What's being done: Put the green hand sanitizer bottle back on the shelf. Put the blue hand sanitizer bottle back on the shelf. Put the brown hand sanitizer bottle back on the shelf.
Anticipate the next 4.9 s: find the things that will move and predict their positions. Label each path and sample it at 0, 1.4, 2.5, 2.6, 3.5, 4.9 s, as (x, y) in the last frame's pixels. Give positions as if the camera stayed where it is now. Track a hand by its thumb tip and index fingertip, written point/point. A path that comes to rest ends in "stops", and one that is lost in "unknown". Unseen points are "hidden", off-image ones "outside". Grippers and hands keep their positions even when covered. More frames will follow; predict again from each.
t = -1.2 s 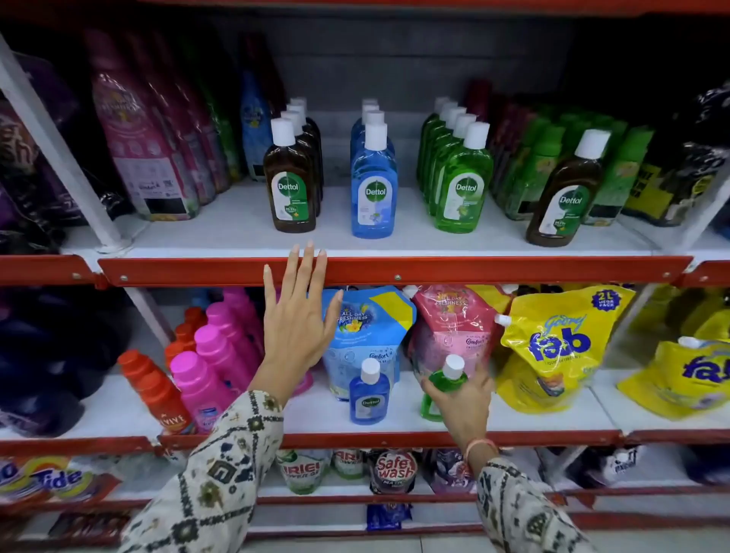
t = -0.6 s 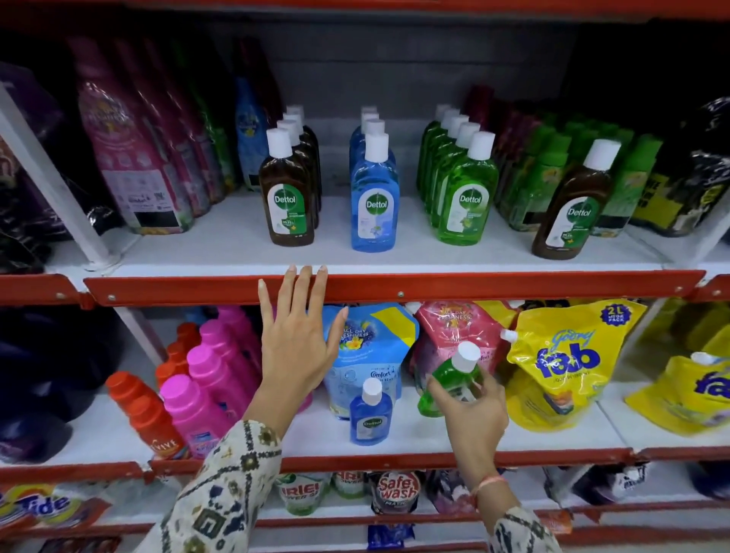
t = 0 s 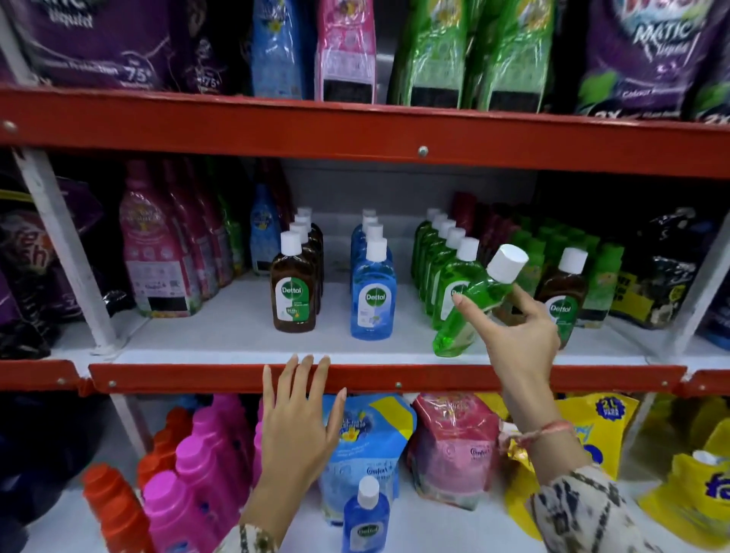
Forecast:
blue Dettol bottle: (366, 521) (366, 521) (381, 420) (389, 379) (377, 312) (370, 309)
brown Dettol bottle: (561, 302) (561, 302) (561, 302) (561, 302) (561, 302) (528, 294)
left hand: (338, 393)/(321, 366) (324, 394)/(319, 360) (312, 404)/(305, 357) (311, 405)/(306, 357) (309, 396)/(297, 364) (293, 382)/(284, 359)
right hand: (458, 294)/(499, 282) (409, 385)/(453, 358) (349, 435)/(406, 407) (355, 397)/(414, 367) (360, 315)/(406, 294) (495, 295)/(544, 303)

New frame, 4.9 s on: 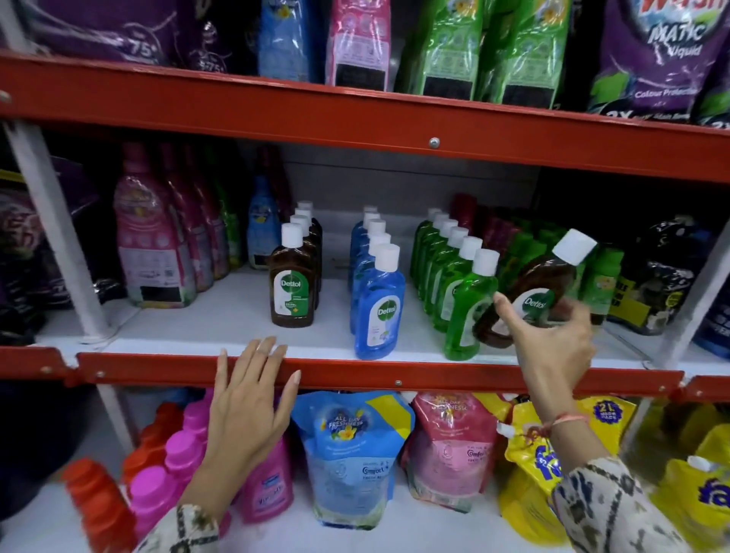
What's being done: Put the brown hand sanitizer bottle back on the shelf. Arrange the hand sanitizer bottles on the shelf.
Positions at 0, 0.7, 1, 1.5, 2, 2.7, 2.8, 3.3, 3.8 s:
brown Dettol bottle: (533, 293) (303, 299) (301, 302) (295, 304) (282, 305) stops
left hand: (293, 376)/(283, 352) (247, 376)/(244, 338) (244, 365)/(246, 335) (222, 294)/(274, 302) (179, 297)/(228, 293) (336, 285)/(365, 299) (334, 287)/(360, 300) (359, 304)/(388, 304) (453, 286)/(454, 315)
right hand: (502, 293)/(549, 302) (257, 305)/(316, 294) (253, 311)/(316, 296) (298, 301)/(291, 336) (330, 292)/(313, 308) (415, 298)/(385, 316) (413, 298)/(386, 323) (520, 310)/(492, 308) (527, 303)/(488, 338)

